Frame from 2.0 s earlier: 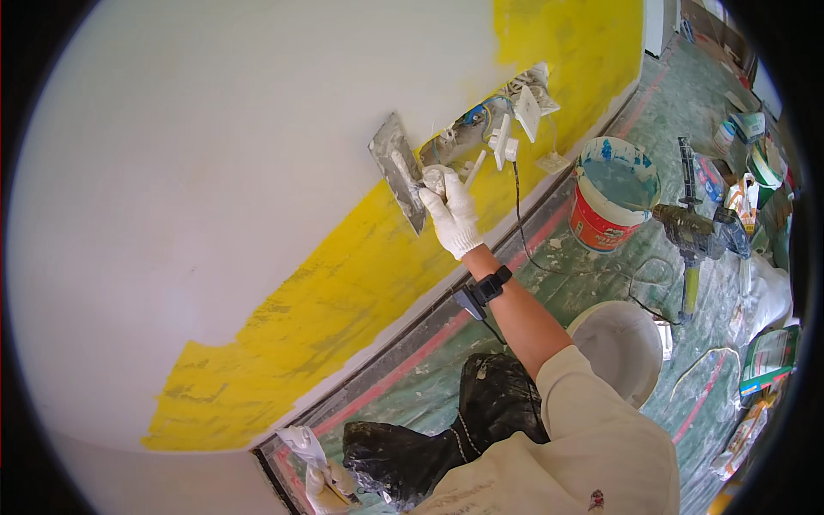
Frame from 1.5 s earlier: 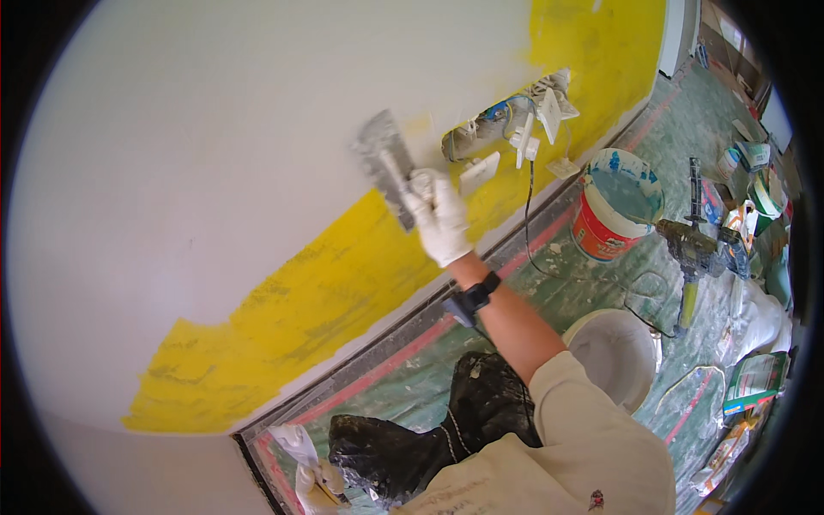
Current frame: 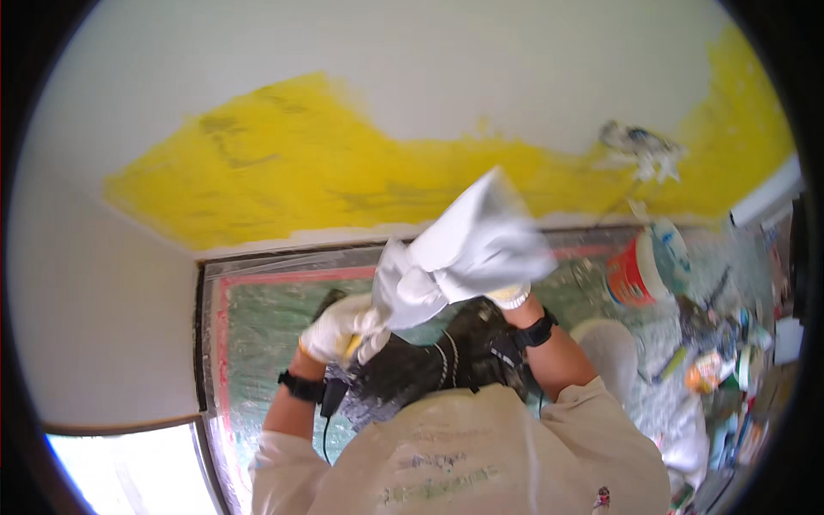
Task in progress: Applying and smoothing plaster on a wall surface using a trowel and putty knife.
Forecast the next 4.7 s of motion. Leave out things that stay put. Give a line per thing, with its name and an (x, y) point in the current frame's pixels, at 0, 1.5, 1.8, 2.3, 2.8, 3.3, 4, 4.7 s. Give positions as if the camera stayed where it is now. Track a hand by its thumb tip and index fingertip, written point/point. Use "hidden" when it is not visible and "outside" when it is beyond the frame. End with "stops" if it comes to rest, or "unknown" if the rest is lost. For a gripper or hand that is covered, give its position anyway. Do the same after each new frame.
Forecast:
rectangular steel plastering trowel: (479, 242) (587, 409) (605, 384) (506, 314) (468, 280) (528, 215) (502, 129) (396, 219)
yellow-handled putty knife: (402, 294) (477, 327) (528, 353) (481, 318) (462, 256) (390, 278) (269, 299) (316, 304)
left hand: (376, 311)/(384, 329) (472, 361)/(464, 350) (501, 374)/(500, 366) (453, 345)/(449, 342) (441, 286)/(456, 254) (395, 313)/(395, 296) (296, 331)/(289, 325) (304, 330)/(325, 340)
right hand: (465, 265)/(464, 236) (599, 408)/(604, 413) (610, 409)/(617, 397) (534, 326)/(529, 313) (476, 285)/(466, 271) (538, 223)/(531, 209) (498, 151)/(509, 145) (369, 244)/(376, 205)

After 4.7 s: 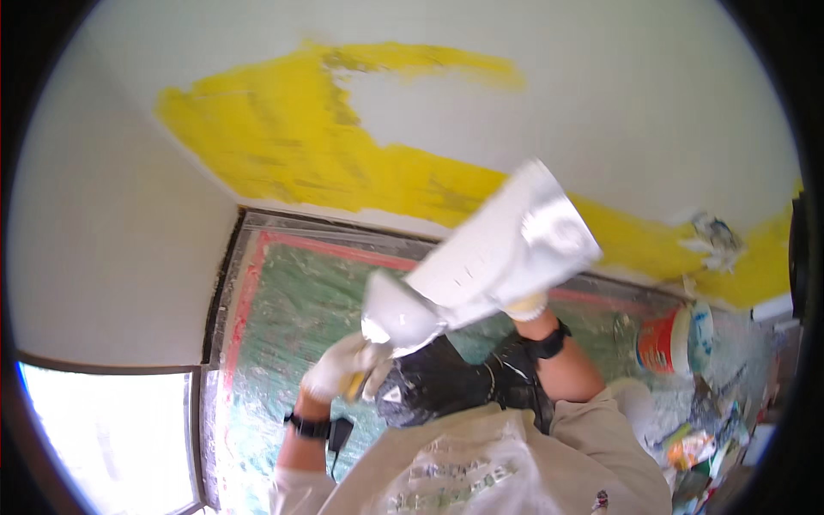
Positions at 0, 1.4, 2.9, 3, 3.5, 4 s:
rectangular steel plastering trowel: (502, 247) (585, 449) (553, 298) (541, 307) (605, 286) (599, 236)
yellow-handled putty knife: (394, 319) (510, 352) (566, 292) (543, 293) (452, 262) (235, 340)
left hand: (381, 349)/(391, 357) (515, 389)/(488, 390) (543, 298)/(579, 277) (519, 302)/(555, 270) (455, 314)/(454, 311) (262, 367)/(262, 366)
right hand: (469, 267)/(481, 226) (585, 438)/(585, 446) (550, 302)/(545, 284) (546, 309)/(536, 295) (608, 291)/(609, 280) (592, 251)/(597, 251)

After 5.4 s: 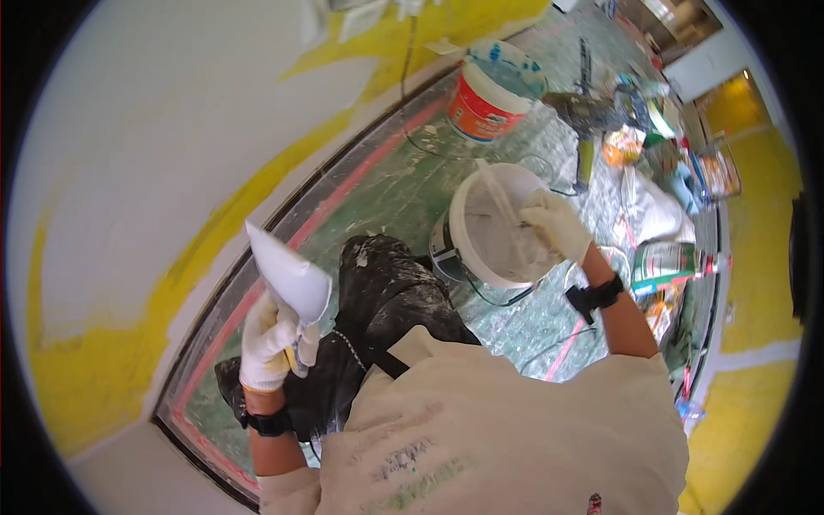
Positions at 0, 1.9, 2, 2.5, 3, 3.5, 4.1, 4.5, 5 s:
rectangular steel plastering trowel: (507, 216) (333, 267) (324, 268) (278, 240) (286, 280) (385, 151) (353, 118) (224, 225) (173, 361)
yellow-handled putty knife: (291, 279) (302, 323) (292, 327) (192, 322) (214, 289) (242, 376) (263, 430) (280, 462) (267, 465)
left hand: (294, 325)/(305, 301) (307, 359)/(299, 357) (297, 364)/(289, 362) (229, 367)/(209, 338) (223, 322)/(203, 282) (259, 398)/(250, 383) (271, 432)/(265, 424) (296, 467)/(294, 459) (276, 475)/(284, 463)
right hand: (520, 227)/(517, 227) (374, 248)/(355, 249) (364, 248)/(345, 249) (282, 235)/(269, 237) (298, 264)/(286, 257) (390, 152)/(383, 144) (352, 137)/(357, 130) (233, 249)/(236, 234) (194, 363)/(186, 350)

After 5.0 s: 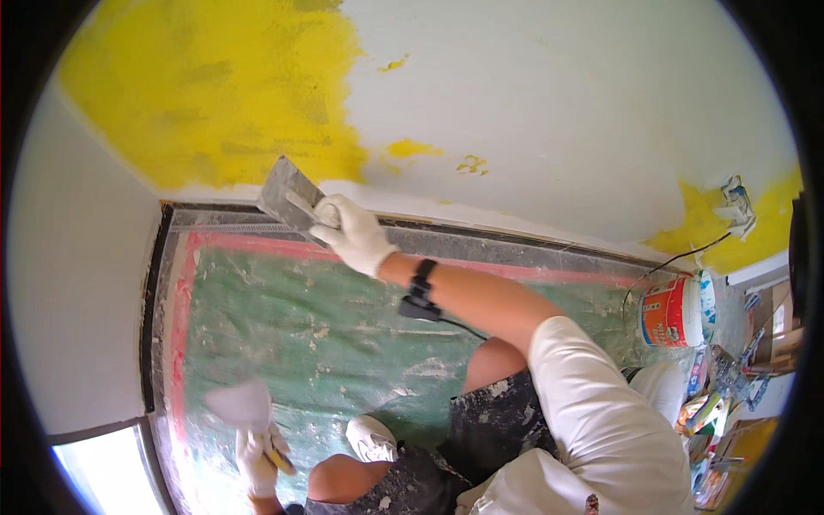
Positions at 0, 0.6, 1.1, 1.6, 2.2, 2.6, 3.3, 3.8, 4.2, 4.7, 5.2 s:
rectangular steel plastering trowel: (295, 202) (557, 316) (658, 449) (581, 419) (669, 429) (587, 288) (513, 278) (480, 275) (445, 308) (439, 256) (406, 225)
yellow-handled putty knife: (245, 409) (423, 308) (336, 199) (553, 273) (579, 278) (542, 301) (426, 278) (475, 238) (425, 275) (315, 306) (315, 315)
left hand: (249, 433)/(263, 424) (409, 343)/(418, 340) (349, 167)/(359, 165) (571, 302)/(528, 288) (580, 304)/(551, 288) (527, 331)/(505, 321) (423, 335)/(422, 314) (456, 306)/(474, 249) (404, 296)/(435, 247) (333, 327)/(330, 325) (334, 334)/(332, 329)
right hand: (315, 234)/(324, 214) (590, 323)/(587, 310) (667, 441)/(670, 447) (583, 406)/(580, 403) (679, 429)/(679, 429) (615, 303)/(611, 289) (531, 317)/(519, 302) (470, 308)/(465, 279) (447, 313)/(435, 290) (423, 268)/(417, 251) (397, 244)/(397, 235)

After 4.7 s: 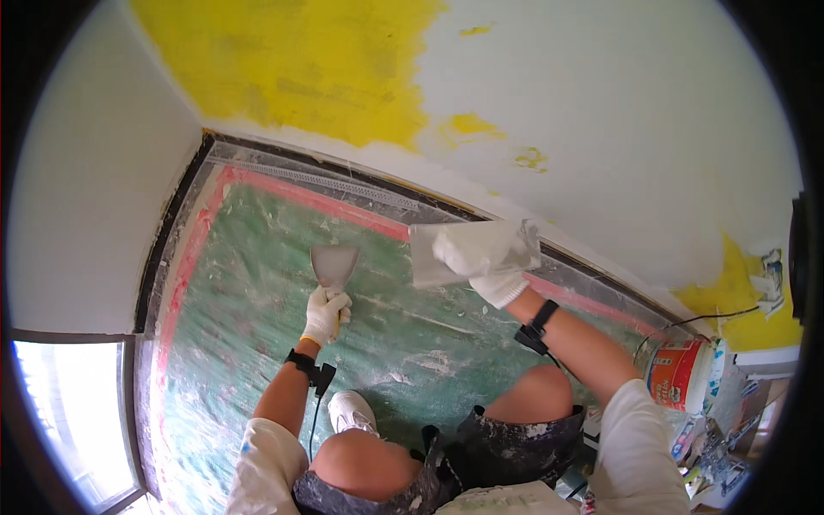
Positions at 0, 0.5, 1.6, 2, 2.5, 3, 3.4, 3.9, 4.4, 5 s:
rectangular steel plastering trowel: (474, 251) (446, 213) (502, 246) (514, 216) (665, 187) (553, 262) (604, 230) (581, 304) (591, 279) (661, 259)
yellow-handled putty knife: (333, 270) (331, 280) (322, 276) (321, 275) (313, 277) (256, 357) (236, 365) (270, 310) (171, 386) (206, 314)
left hand: (346, 297)/(343, 293) (345, 304)/(344, 298) (336, 301)/(336, 294) (334, 301)/(334, 295) (327, 304)/(328, 298) (272, 381)/(275, 380) (260, 370)/(262, 365) (256, 344)/(261, 333) (190, 340)/(184, 342) (229, 298)/(227, 299)
right hand: (455, 259)/(454, 241) (432, 229)/(435, 220) (486, 269)/(488, 259) (504, 248)/(502, 236) (615, 228)/(618, 203) (543, 279)/(539, 274) (590, 264)/(586, 252) (573, 312)/(569, 307) (585, 302)/(580, 293) (661, 302)/(657, 295)

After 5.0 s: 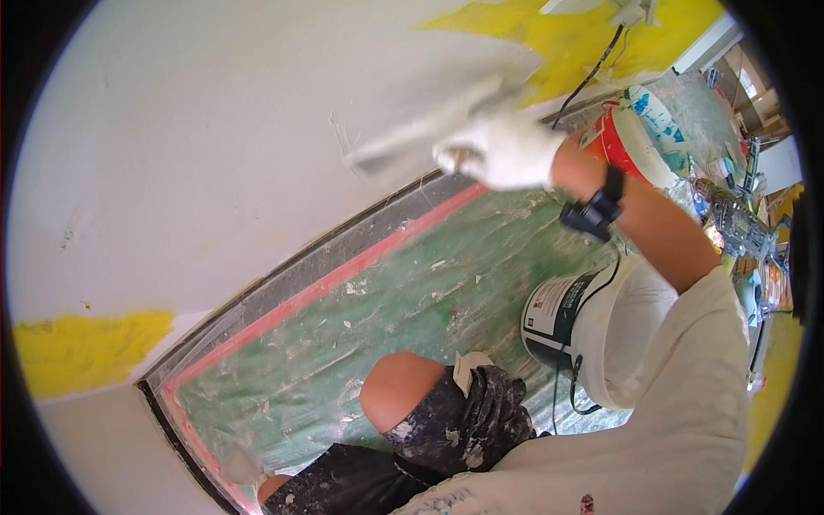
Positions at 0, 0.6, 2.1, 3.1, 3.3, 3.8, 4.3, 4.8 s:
rectangular steel plastering trowel: (431, 126) (477, 166) (233, 344) (369, 208) (475, 38) (493, 16) (156, 137) outside
yellow-handled putty knife: (243, 466) hidden (243, 399) (262, 290) (237, 313) (194, 335) (164, 388) (183, 411)
left hand: (244, 446)/(244, 447) (233, 441)/(235, 445) (242, 441)/(256, 418) (258, 344)/(247, 288) (260, 368)/(248, 324) (232, 389)/(222, 374) (201, 412)/(193, 403) (216, 426)/(210, 419)
right hand: (485, 164)/(470, 163) (491, 186)/(479, 183) (291, 346)/(279, 351) (395, 185)/(352, 193) (516, 75)/(502, 59) (512, 42)/(519, 28) (186, 198)/(194, 173) (479, 4)/outside

